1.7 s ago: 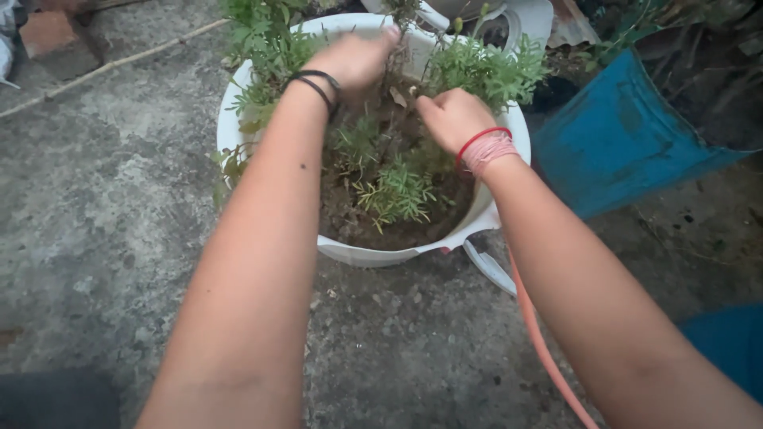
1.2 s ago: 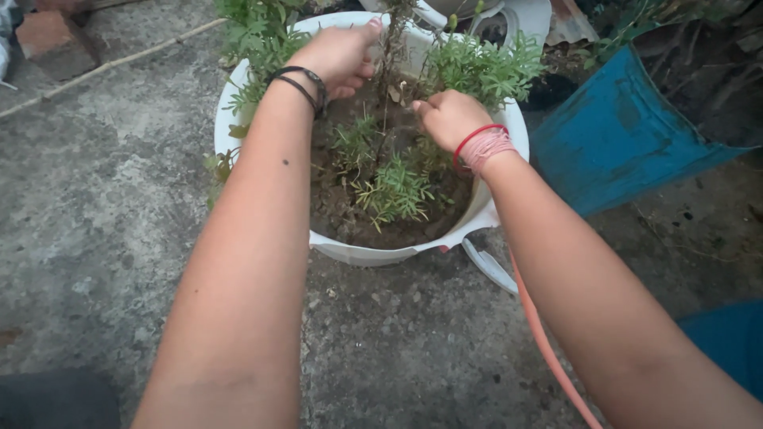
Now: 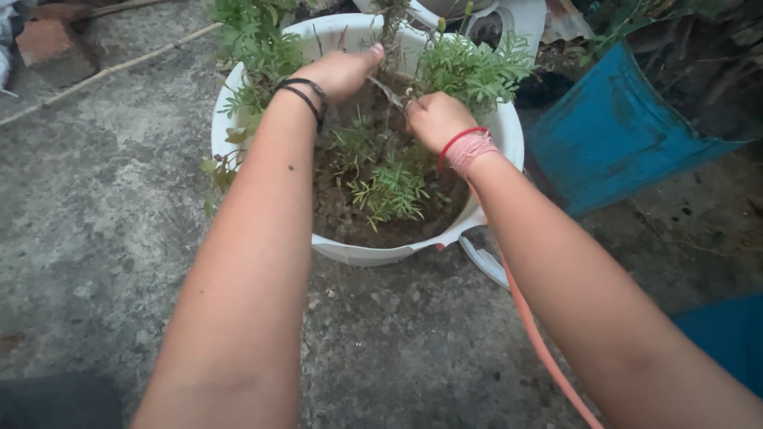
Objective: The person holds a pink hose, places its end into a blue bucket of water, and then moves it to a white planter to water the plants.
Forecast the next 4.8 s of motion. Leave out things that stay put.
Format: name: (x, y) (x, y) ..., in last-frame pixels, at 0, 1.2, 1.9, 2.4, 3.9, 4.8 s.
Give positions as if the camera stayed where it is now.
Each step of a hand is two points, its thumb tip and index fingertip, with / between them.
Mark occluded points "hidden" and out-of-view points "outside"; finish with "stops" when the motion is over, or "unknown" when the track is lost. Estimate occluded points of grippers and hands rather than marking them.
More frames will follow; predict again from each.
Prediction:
pink garden hose: (528, 324) (531, 333) (516, 294) (446, 182) (497, 148) (519, 242)
left hand: (383, 49)/(360, 65) (339, 17)/(335, 32) (361, 74)/(363, 89) (346, 35)/(358, 69) (378, 31)/(380, 31) (463, 129)/(473, 133)
right hand: (410, 106)/(412, 128) (399, 119)/(408, 133) (389, 112)/(403, 138) (349, 85)/(358, 102) (416, 43)/(416, 73) (489, 70)/(495, 79)

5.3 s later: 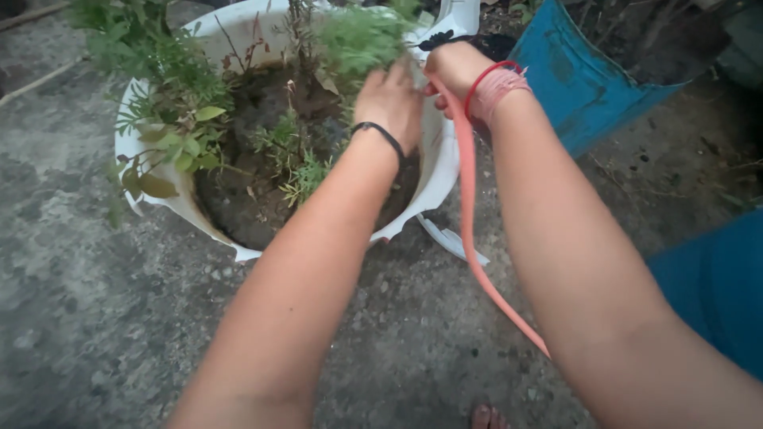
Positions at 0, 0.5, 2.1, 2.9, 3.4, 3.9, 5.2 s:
pink garden hose: (467, 220) (483, 241) hidden hidden (462, 241) (449, 259) (451, 286)
left hand: (413, 112)/(412, 96) (373, 110)/(369, 100) outside outside (373, 45)/(362, 23) (302, 32)/(294, 63) (291, 148)/(292, 163)
right hand: (426, 68)/(425, 83) (419, 81)/(418, 56) outside (366, 42)/(371, 41) (335, 129)/(340, 141) (296, 134)/(286, 153) (285, 148)/(289, 162)

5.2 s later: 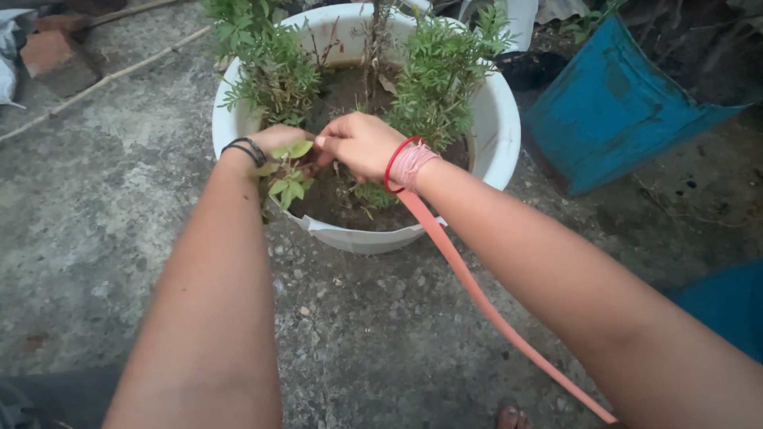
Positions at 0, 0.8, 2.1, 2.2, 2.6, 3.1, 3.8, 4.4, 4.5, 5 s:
pink garden hose: (469, 282) (470, 286) (472, 296) (472, 297) (472, 298) (473, 298) (470, 300) (469, 303) (468, 303) (412, 250)
left hand: (318, 143)/(318, 158) (318, 151)/(321, 162) (324, 154)/(324, 165) (324, 154)/(325, 163) (321, 149)/(323, 158) (322, 150)/(324, 161) (325, 156)/(328, 165) (329, 153)/(327, 166) (329, 152)/(329, 165) (301, 118)/(307, 130)
right hand: (318, 139)/(320, 154) (319, 141)/(324, 161) (326, 143)/(329, 160) (327, 143)/(328, 158) (320, 145)/(326, 164) (323, 143)/(329, 161) (326, 153)/(327, 162) (328, 155)/(330, 164) (328, 154)/(330, 165) (305, 137)/(311, 159)

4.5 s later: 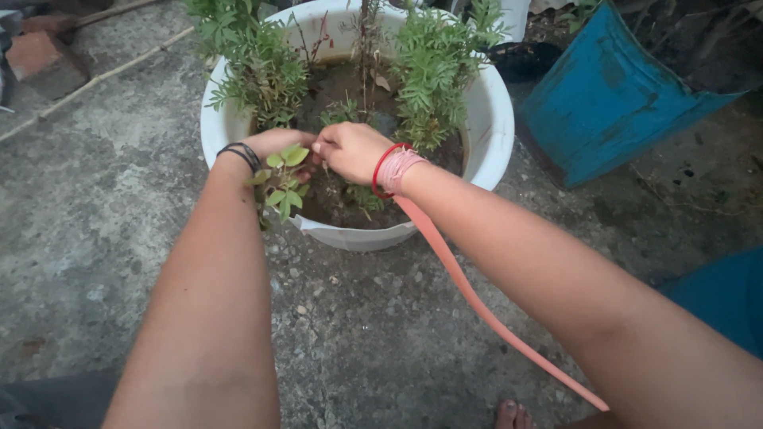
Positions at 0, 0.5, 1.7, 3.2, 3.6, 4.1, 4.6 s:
pink garden hose: (467, 291) (406, 241) (454, 193) outside outside (677, 91) (700, 73)
left hand: (320, 143)/(320, 156) (285, 111)/(292, 123) (385, 139)/(404, 151) outside outside (639, 97)/(631, 100) (706, 73)/(698, 76)
right hand: (316, 147)/(320, 157) (291, 130)/(299, 153) (424, 60)/(393, 88) (668, 105)/(617, 161) (687, 120)/(646, 144) (713, 96)/(676, 113) (705, 95)/(668, 121)

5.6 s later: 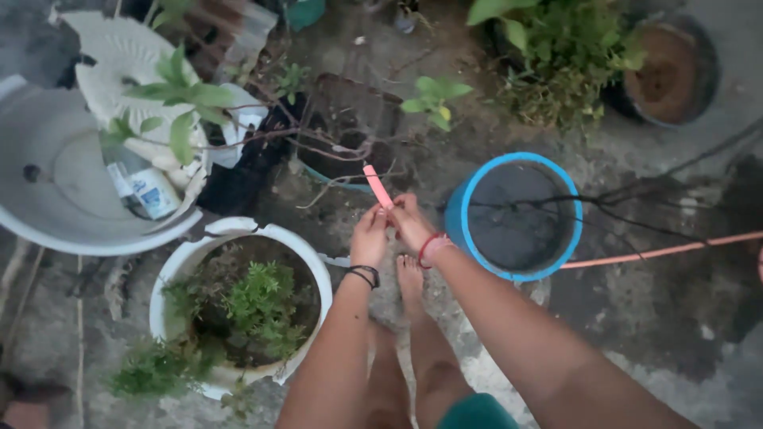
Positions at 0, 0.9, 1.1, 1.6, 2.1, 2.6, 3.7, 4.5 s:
pink garden hose: (379, 191) (391, 195) (381, 190) (392, 252) (384, 256) (385, 262) (401, 255) (397, 249)
left hand: (381, 210)/(386, 203) (383, 187)/(384, 184) (369, 182)/(363, 170) (354, 165)/(344, 161) (346, 166)/(341, 166) (348, 173)/(332, 164) (317, 152)/(319, 140) (323, 154)/(324, 143)
right hand: (391, 203)/(393, 203) (402, 210)/(399, 201) (395, 211)/(389, 201) (370, 202)/(361, 185) (360, 205)/(354, 194) (356, 220)/(356, 195) (389, 186)/(389, 163) (383, 186)/(383, 156)

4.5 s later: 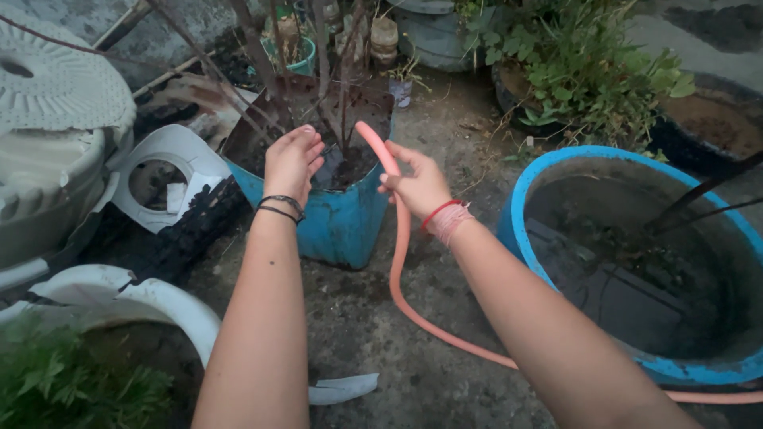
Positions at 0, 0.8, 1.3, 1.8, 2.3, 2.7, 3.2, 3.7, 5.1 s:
left hand: (309, 129)/(314, 127) (314, 132)/(318, 131) (314, 134)/(318, 130) (313, 135)/(318, 131) (315, 134)/(320, 129) (317, 137)/(321, 130) (343, 162)/(341, 146) (339, 170)/(349, 154) (355, 171)/(358, 153)
right hand: (384, 179)/(387, 142) (383, 185)/(385, 148) (369, 176)/(369, 155) (369, 180)/(369, 159) (370, 182)/(369, 162) (371, 183)/(370, 163) (370, 182)/(370, 161) (370, 183)/(370, 161) (369, 194)/(371, 161)

